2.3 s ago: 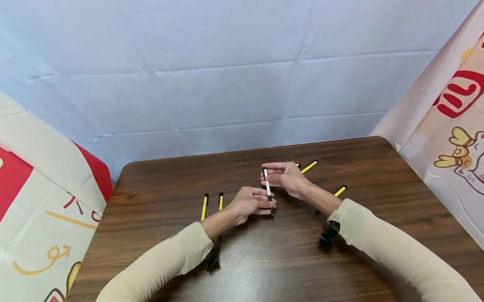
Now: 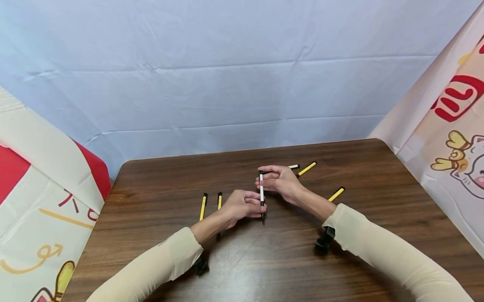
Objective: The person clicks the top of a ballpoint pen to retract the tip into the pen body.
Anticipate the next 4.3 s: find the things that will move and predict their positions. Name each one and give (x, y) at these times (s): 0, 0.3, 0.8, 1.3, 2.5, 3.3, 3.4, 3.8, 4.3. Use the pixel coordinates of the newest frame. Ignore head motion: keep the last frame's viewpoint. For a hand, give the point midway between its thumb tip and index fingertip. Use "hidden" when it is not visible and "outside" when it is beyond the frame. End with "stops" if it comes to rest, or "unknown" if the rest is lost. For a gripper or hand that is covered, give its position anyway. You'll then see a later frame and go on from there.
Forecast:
white and black pen: (262, 196) (258, 197) (252, 200) (245, 204) (237, 211) stops
left hand: (270, 203) (267, 205) (260, 208) (253, 212) (244, 220) (242, 221) (243, 221) (243, 220) (241, 211)
right hand: (266, 175) (263, 176) (257, 178) (250, 182) (242, 192) (241, 195) (241, 195) (241, 196) (248, 194)

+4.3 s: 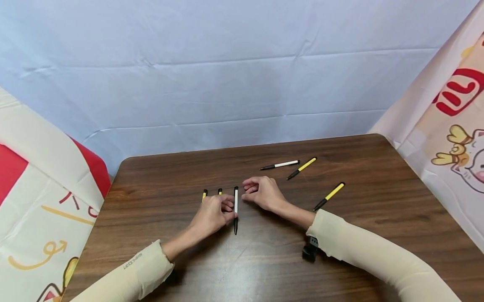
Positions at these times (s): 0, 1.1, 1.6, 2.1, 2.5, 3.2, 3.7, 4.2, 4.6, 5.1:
left hand: (241, 208) (248, 183) (256, 174) (262, 169) (266, 167) (273, 163) (274, 165) stops
right hand: (248, 190) (270, 183) (281, 179) (292, 171) (297, 166) (300, 160) (300, 159) (300, 157) (299, 153) (296, 148)

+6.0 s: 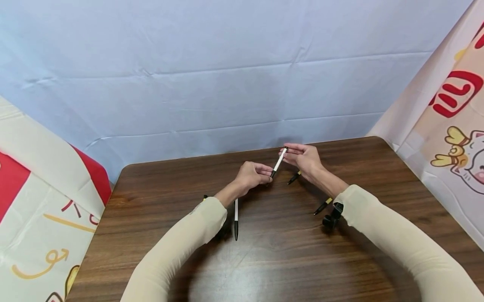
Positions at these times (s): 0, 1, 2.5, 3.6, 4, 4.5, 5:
white and black pen: (278, 164) (273, 173) (270, 180) (264, 186) (261, 190) (257, 197) (255, 202)
left hand: (279, 176) (281, 179) (279, 185) (273, 192) (269, 197) (265, 203) (262, 208)
right hand: (290, 149) (278, 152) (271, 161) (267, 167) (263, 172) (261, 177) (259, 182)

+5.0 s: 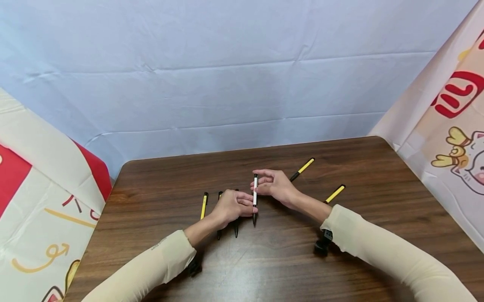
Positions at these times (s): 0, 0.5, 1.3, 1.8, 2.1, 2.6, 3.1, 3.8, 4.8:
white and black pen: (255, 200) (255, 204) (253, 208) (251, 209) (252, 210) (253, 210) (257, 216) stops
left hand: (263, 206) (261, 212) (260, 219) (259, 219) (259, 219) (259, 219) (259, 211) (265, 193) (279, 175)
right hand: (260, 180) (258, 185) (258, 190) (257, 192) (257, 193) (257, 194) (262, 189) (283, 177) (312, 162)

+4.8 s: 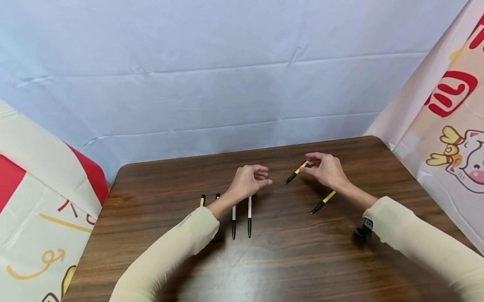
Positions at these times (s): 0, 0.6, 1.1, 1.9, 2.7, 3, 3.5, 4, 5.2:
left hand: (275, 176) (287, 170) (293, 169) (300, 172) stops
right hand: (309, 163) (314, 159) (313, 159) (312, 160) (311, 158) (309, 155) (306, 153) (303, 152) (297, 151)

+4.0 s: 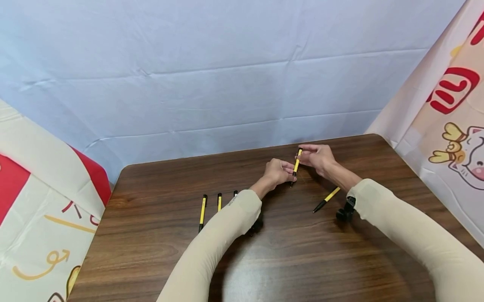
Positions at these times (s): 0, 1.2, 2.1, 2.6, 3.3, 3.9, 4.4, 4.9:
yellow and black pen: (296, 167) (294, 169) (294, 170) (292, 172) (285, 180) (278, 187) (272, 194) (269, 202)
left hand: (302, 175) (303, 174) (303, 174) (301, 177) (292, 187) (285, 194) (280, 203) (276, 211)
right hand: (304, 151) (298, 151) (297, 152) (294, 153) (288, 160) (281, 167) (277, 175) (273, 184)

